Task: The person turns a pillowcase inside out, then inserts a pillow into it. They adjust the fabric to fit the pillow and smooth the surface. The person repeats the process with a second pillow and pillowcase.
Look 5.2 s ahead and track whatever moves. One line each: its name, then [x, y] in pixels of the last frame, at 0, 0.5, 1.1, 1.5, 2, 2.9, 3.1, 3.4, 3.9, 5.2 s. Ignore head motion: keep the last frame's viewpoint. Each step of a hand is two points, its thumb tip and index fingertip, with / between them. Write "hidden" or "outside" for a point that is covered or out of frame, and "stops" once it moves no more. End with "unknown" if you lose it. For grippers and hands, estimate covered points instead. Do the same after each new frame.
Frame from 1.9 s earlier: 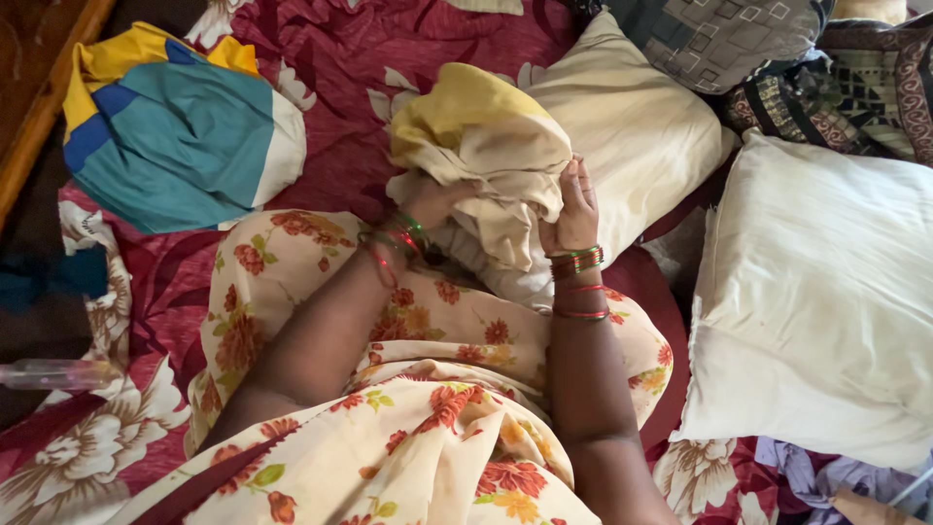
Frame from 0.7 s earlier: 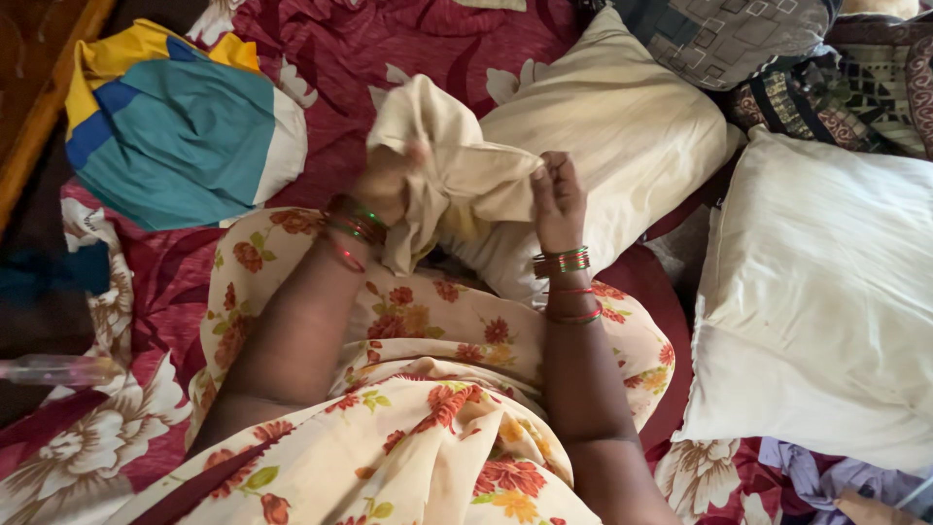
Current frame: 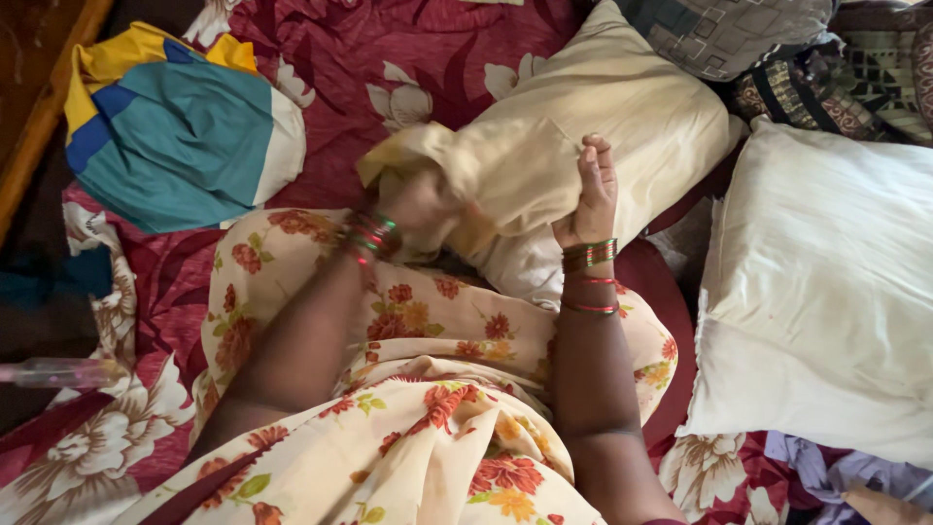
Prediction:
yellow, cream and teal striped pillowcase: [484, 175] [487, 172] [475, 161] [461, 170] [480, 178] [484, 175] [468, 169] [464, 154] [454, 149] [460, 181]
left hand: [465, 193]/[449, 163] [431, 145]/[423, 130] [428, 152]/[443, 137] [413, 123]/[453, 116] [468, 187]/[447, 176] [472, 200]/[462, 179] [455, 160]/[462, 143] [425, 128]/[465, 124] [389, 114]/[438, 104] [373, 136]/[413, 110]
right hand: [589, 148]/[587, 136] [596, 151]/[602, 139] [606, 157]/[615, 142] [521, 183]/[536, 166] [577, 149]/[577, 151] [577, 151]/[584, 149] [538, 172]/[546, 177] [497, 171]/[536, 129] [493, 184]/[503, 173] [624, 151]/[626, 129]

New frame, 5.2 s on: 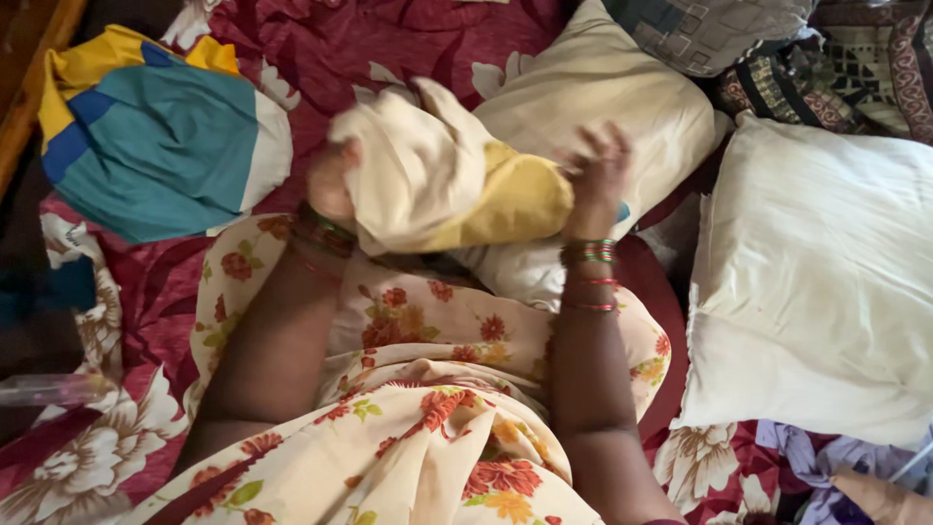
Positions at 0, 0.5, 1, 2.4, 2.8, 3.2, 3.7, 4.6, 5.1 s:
yellow, cream and teal striped pillowcase: [449, 182] [453, 196] [544, 106] [623, 66] [314, 17] [289, 28] [348, 19] stops
cream pillow: [595, 117] [595, 117] [595, 117] [595, 117] [595, 117] [595, 117] [566, 145] [544, 138] [557, 67]
left hand: [360, 138]/[399, 111] [410, 124]/[434, 115] [374, 142]/[377, 142] [413, 90]/[426, 90] [134, 9]/[158, 14] [455, 152]/[449, 144] [487, 233]/[489, 203] [442, 182]/[424, 147] [412, 136]/[413, 133]
right hand: [611, 149]/[613, 127] [533, 182]/[529, 162] [749, 189]/[739, 160] [872, 111]/[856, 56] outside [586, 0]/outside [643, 157]/[673, 171] [600, 167]/[604, 173] [593, 161]/[606, 140]

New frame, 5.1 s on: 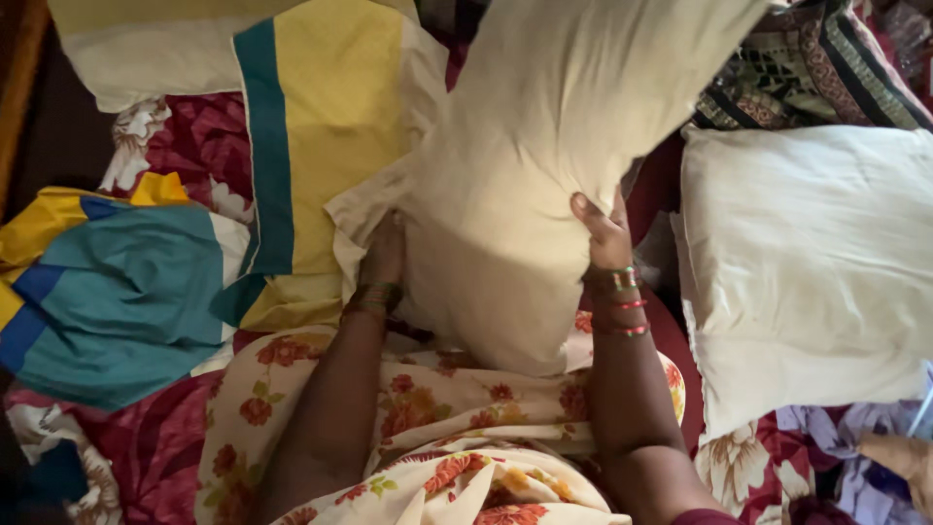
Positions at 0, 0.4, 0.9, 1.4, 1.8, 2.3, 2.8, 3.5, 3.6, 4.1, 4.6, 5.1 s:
yellow, cream and teal striped pillowcase: [335, 153] [335, 153] [335, 153] [335, 153] [335, 153] [335, 153] [335, 153] [335, 153] [335, 153] [351, 130] [346, 160] [367, 170]
cream pillow: [539, 153] [566, 104] [467, 103] [475, 94] hidden [608, 272] [600, 235] [672, 293] [664, 293] [643, 300] [607, 301] [614, 324]
left hand: [396, 215]/[394, 210] [366, 203]/[370, 173] [345, 151]/[347, 124] [377, 128]/[325, 90] [583, 249]/[546, 195] [512, 260]/[503, 244] [426, 213]/[400, 190] [493, 178]/[451, 125] [500, 189]/[470, 152] [350, 226]/[328, 214] [437, 244]/[433, 213] [387, 242]/[390, 226]
right hand: [576, 198]/[580, 174] [589, 226]/[592, 196] [566, 210]/[561, 151] [579, 170]/[685, 71] outside [542, 161]/[540, 150] [572, 143]/[569, 94] [492, 234]/[515, 163] [498, 235]/[516, 190] [496, 238]/[499, 217] [539, 206]/[543, 181] [538, 232]/[537, 212]

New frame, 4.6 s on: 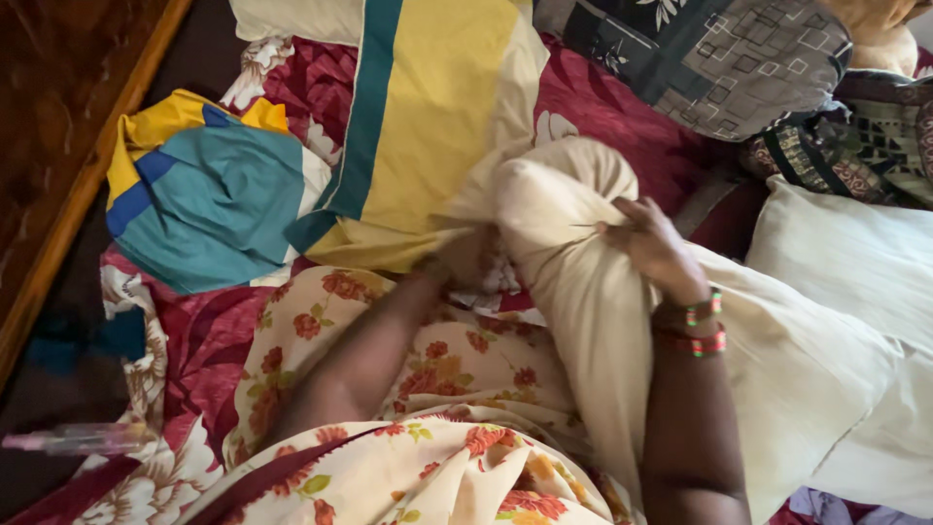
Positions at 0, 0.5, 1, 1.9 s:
yellow, cream and teal striped pillowcase: [430, 128] [443, 142] [443, 135] [465, 118]
cream pillow: [649, 328] [657, 339] [644, 337] [622, 318]
left hand: [483, 239]/[488, 209] [436, 224]/[443, 210] [405, 211]/[407, 206] [471, 186]/[467, 174]
right hand: [597, 228]/[607, 205] [590, 250]/[594, 231] [571, 281]/[565, 251] [551, 230]/[540, 211]

